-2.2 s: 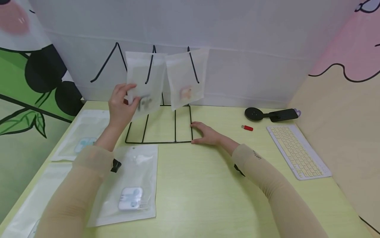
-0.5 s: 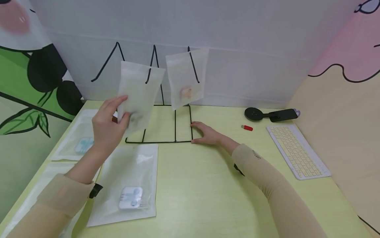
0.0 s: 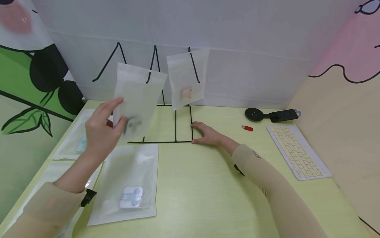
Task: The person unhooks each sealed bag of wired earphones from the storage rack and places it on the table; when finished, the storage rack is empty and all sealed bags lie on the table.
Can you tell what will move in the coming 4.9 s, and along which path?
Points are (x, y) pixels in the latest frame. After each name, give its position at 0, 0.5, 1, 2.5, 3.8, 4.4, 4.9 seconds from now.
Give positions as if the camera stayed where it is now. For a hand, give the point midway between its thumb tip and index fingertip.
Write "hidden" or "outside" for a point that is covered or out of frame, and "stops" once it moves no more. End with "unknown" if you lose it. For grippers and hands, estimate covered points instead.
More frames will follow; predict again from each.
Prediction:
sealed bag with gray earphones: (137, 102) (134, 109) (130, 117) (148, 178) (193, 194) stops
left hand: (120, 109) (115, 114) (109, 124) (134, 168) (171, 186) (162, 170) (138, 126)

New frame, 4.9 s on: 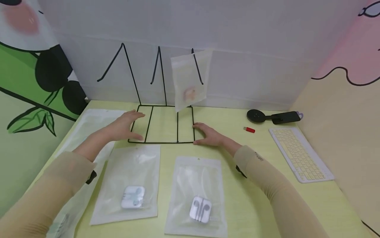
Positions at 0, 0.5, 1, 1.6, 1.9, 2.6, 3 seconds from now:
left hand: (139, 127) (131, 129) stops

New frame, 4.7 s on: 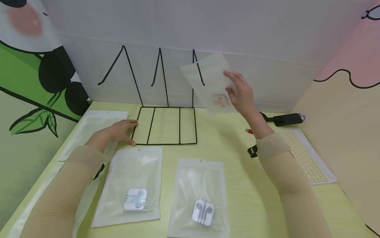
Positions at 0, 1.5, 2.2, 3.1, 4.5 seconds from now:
sealed bag with pink earphones: (211, 84) (225, 96) (233, 103) (262, 143) (261, 166)
right hand: (220, 80) (234, 90) (245, 98) (272, 132) (264, 161)

